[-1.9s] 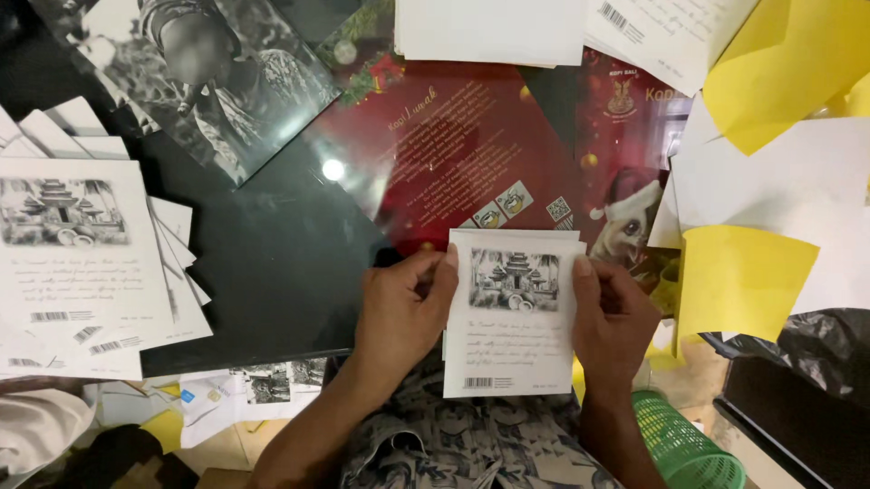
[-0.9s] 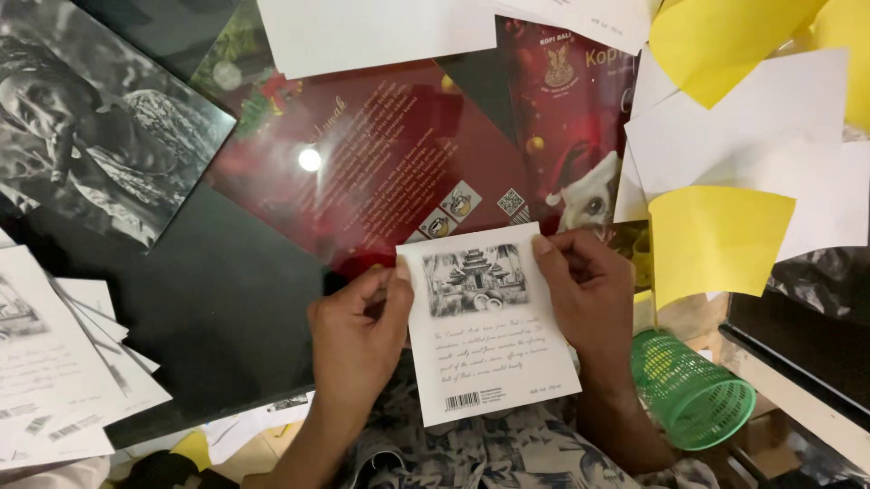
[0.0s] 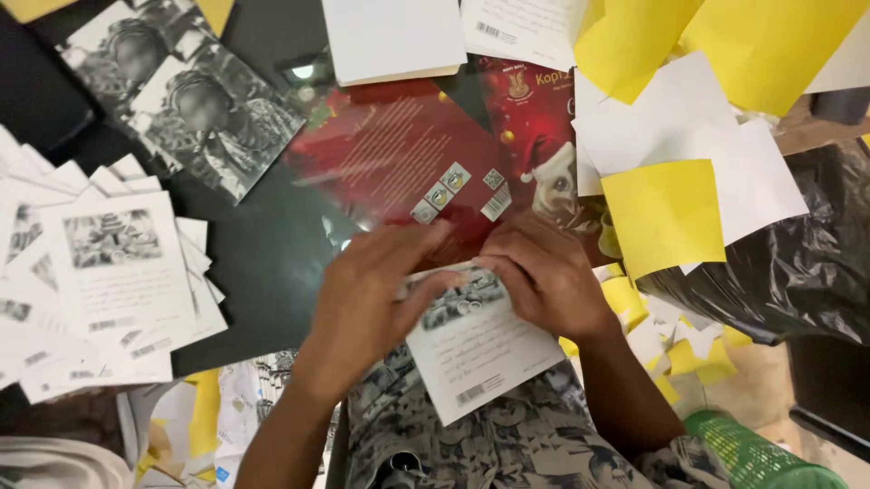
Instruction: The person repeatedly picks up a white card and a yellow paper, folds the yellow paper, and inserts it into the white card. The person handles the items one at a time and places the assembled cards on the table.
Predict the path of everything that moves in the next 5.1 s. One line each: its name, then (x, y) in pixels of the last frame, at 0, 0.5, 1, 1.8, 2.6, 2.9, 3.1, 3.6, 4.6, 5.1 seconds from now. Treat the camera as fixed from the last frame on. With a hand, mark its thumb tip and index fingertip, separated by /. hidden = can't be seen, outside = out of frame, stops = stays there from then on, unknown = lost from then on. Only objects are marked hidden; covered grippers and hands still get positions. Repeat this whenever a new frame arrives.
printed temple label: (478, 337) (425, 239) (396, 227) (440, 212) (432, 212) (435, 210) (435, 214) (443, 240) (374, 303) (459, 286)
blank white adhesive card: (458, 278) (448, 261) (437, 212) (440, 212) (431, 215) (434, 213) (434, 218) (441, 244) (371, 312) (458, 295)
white backing sheet: hidden (465, 252) (424, 224) (606, 114) (601, 121) stops
left hand: (461, 274)/(448, 230) (392, 262)/(395, 224) (420, 277)/(419, 255) (449, 232)/(455, 186) (445, 267)/(386, 221) (448, 264)/(398, 217) (449, 268)/(418, 223) (376, 213)/(378, 171) (326, 286)/(306, 256) (446, 337)/(447, 321)
right hand: (482, 251)/(476, 255) (485, 239)/(500, 234) (446, 225)/(474, 215) (523, 165)/(565, 95) (483, 229)/(470, 196) (473, 229)/(459, 192) (469, 168)/(452, 154) (471, 321)/(464, 275) (521, 279)/(477, 248) (481, 317)/(466, 330)

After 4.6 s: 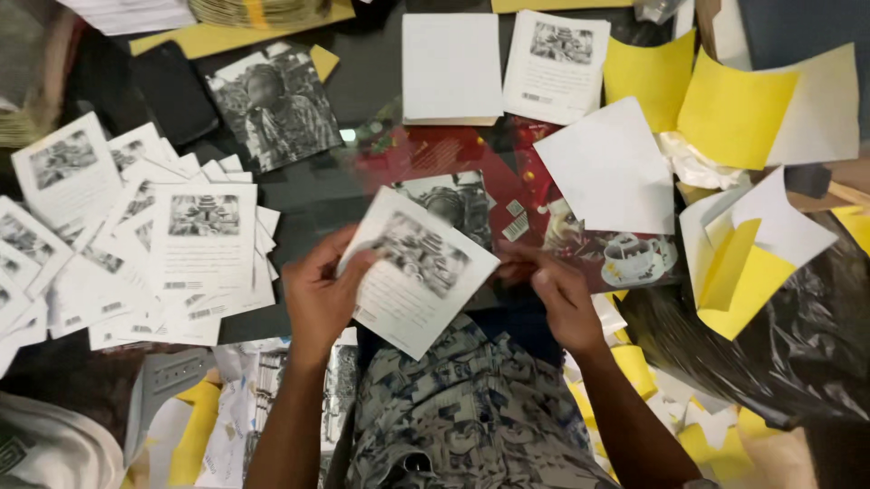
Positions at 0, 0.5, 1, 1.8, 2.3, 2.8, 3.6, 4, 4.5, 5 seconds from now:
printed temple label: (415, 272) (488, 259) (520, 255) (520, 234) (485, 239) (481, 259) (476, 280) (471, 268) (473, 272) (474, 276)
blank white adhesive card: (415, 272) (488, 259) (520, 255) (520, 234) (489, 245) (557, 405) (476, 280) (471, 268) (473, 272) (474, 276)
yellow backing sheet: hidden hidden hidden (492, 293) (514, 269) (518, 386) (446, 318) (421, 295) stops
left hand: (379, 251)/(368, 225) (474, 298)/(477, 281) (491, 307)/(497, 287) (489, 299)/(491, 268) (489, 290)/(490, 285) (537, 352)/(488, 354) (421, 241)/(432, 258) (414, 225)/(428, 241) (418, 230)/(429, 242) (421, 237)/(427, 247)
right hand: (539, 266)/(502, 245) (504, 290)/(489, 302) (502, 300)/(503, 302) (509, 284)/(499, 280) (501, 324)/(515, 317) (604, 402)/(610, 383) (533, 239)/(526, 248) (521, 229)/(517, 241) stops

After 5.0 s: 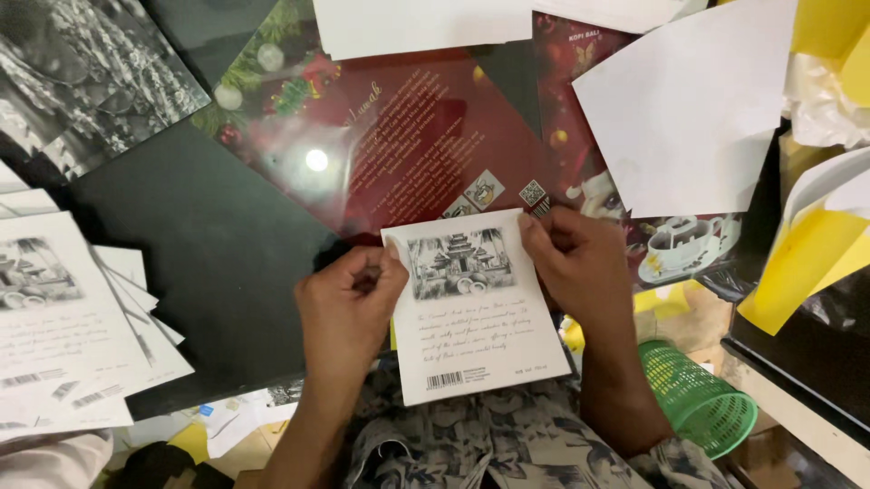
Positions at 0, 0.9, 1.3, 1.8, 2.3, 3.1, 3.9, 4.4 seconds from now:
printed temple label: (473, 307) (399, 275) (402, 269) (428, 265) (407, 291) (417, 279) stops
blank white adhesive card: (473, 307) (400, 303) (407, 294) hidden hidden hidden hidden hidden
yellow backing sheet: (394, 334) (425, 378) (476, 281) (745, 335) stops
left hand: (391, 254)/(402, 266) (364, 321)/(375, 302) (393, 330)/(411, 306) (446, 306)/(437, 258) (431, 354)/(377, 305) (431, 346)/(367, 296) (429, 337)/(364, 288) (430, 344)/(363, 288)
right hand: (531, 218)/(531, 246) (558, 305)/(558, 307) (472, 281)/(473, 256) (462, 361)/(458, 312) (415, 254)/(391, 219) (460, 294)/(466, 260) (463, 242)/(448, 213) (424, 200)/(414, 164)

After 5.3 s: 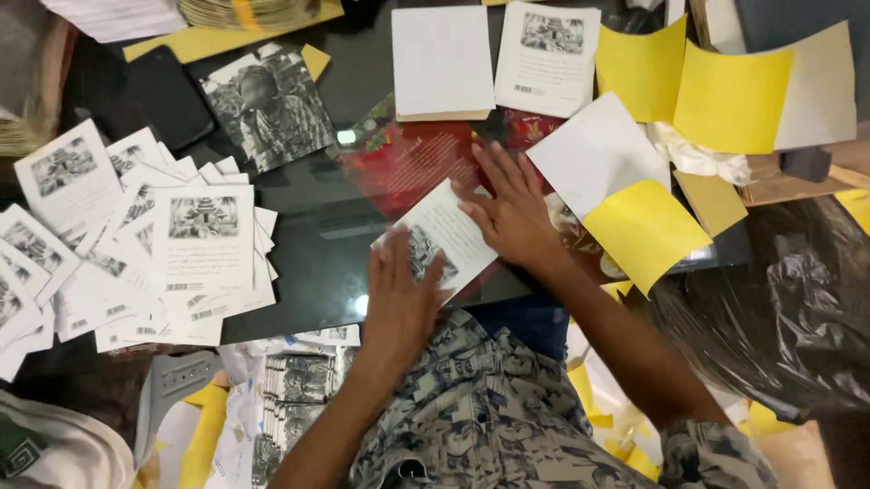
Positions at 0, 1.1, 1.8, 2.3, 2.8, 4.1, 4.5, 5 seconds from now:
printed temple label: (438, 240) (179, 241) stops
printed temple label: (546, 57) (592, 32) (493, 215) (489, 250) (474, 244) (506, 208) (518, 199) (512, 197)
blank white adhesive card: (443, 60) (443, 60) (481, 211) stops
left hand: (454, 292)/(445, 256) (449, 115)/(458, 92) (485, 271)/(465, 240) (454, 282)/(470, 278) (454, 286)/(474, 281) (481, 273)/(492, 247) (479, 283)/(496, 255) (481, 281)/(494, 251)
right hand: (460, 204)/(453, 187) (618, 61)/(628, 85) (502, 258)/(490, 263) (477, 288)/(474, 288) (473, 288)/(474, 291) (500, 264)/(491, 265) (495, 275)/(491, 271) (496, 271)/(493, 271)

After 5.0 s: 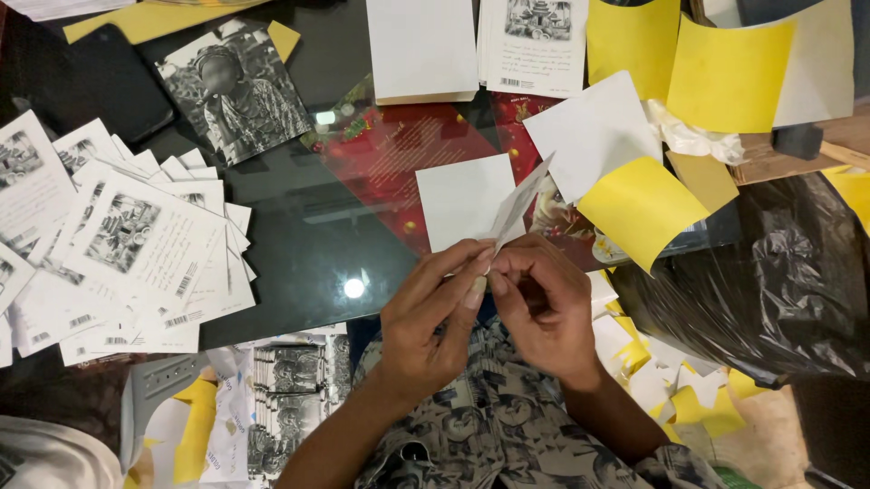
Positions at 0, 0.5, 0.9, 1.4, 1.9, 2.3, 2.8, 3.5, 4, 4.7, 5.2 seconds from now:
printed temple label: (518, 206) (463, 215) (502, 303) (581, 301) (492, 263) (487, 265) (485, 250) (485, 241) (486, 243) (484, 271) (484, 334)
blank white adhesive card: (466, 204) (466, 204) (466, 204) (472, 207) (466, 219) (466, 219) (466, 219) (466, 219) (466, 219) (470, 258) (466, 298)
left hand: (478, 284)/(491, 252) (475, 265)/(477, 260) (502, 312)/(494, 279) (486, 232)/(486, 194) (443, 235)/(440, 221) (431, 217)/(440, 224) (419, 213)/(431, 224) (425, 207)/(434, 221) (426, 210)/(433, 225) (405, 214)/(385, 215) (475, 302)/(476, 237)
right hand: (493, 271)/(489, 271) (499, 308)/(517, 318) (519, 312)/(504, 305) (606, 268)/(639, 239) (523, 241)/(556, 220) (544, 221)/(541, 233) (526, 203)/(524, 220) (519, 202)/(521, 219) (517, 203)/(522, 222) (501, 221)/(510, 215) (486, 270)/(487, 270)

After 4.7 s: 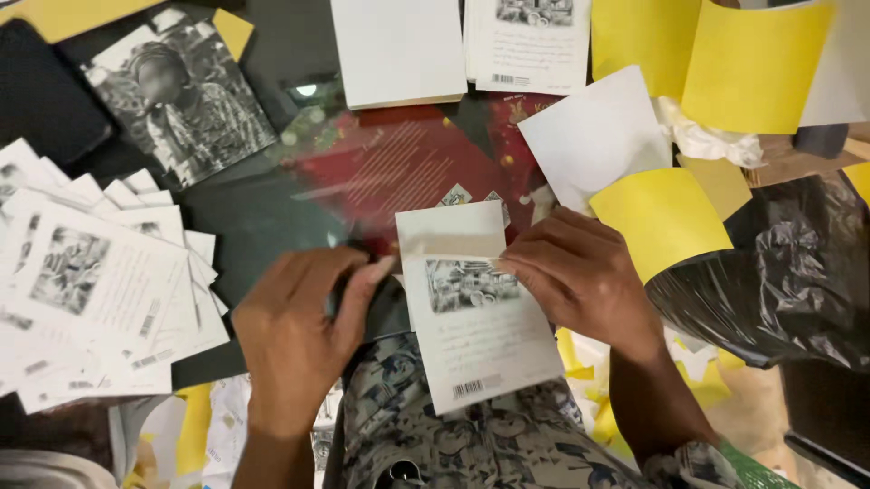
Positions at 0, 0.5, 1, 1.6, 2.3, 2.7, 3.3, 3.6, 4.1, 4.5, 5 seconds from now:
printed temple label: (478, 323) (480, 401) (424, 283) (434, 285) (430, 270) (433, 266) (429, 270) (423, 280) (354, 302) (438, 323) (426, 341)
blank white adhesive card: (462, 292) (459, 340) (426, 262) (416, 267) (433, 263) (436, 259) (433, 262) (429, 269) (365, 282) (444, 310) (431, 330)
white backing sheet: hidden hidden (439, 283) (484, 226) (640, 143) stops
black-and-white portrait photo: (179, 98) (179, 98) (179, 98) (179, 98) (179, 98) (179, 98) (179, 98) (179, 98) (179, 98) (179, 98) (185, 118)
left hand: (385, 266)/(363, 263) (469, 366)/(468, 291) (412, 308)/(391, 266) (451, 308)/(449, 259) (429, 314)/(390, 268) (431, 319)/(386, 264) (426, 321)/(424, 281) (446, 355)/(399, 292) (315, 340)/(332, 325) (366, 325)/(385, 317) (261, 160)/(240, 130)
right hand: (496, 263)/(507, 257) (481, 328)/(481, 329) (497, 268)/(503, 268) (510, 189)/(529, 184) (425, 251)/(424, 194) (449, 349)/(432, 308) (458, 231)/(446, 202) (506, 310)/(496, 274) (471, 323)/(457, 286) (468, 307)/(466, 257) (457, 316)/(440, 294)

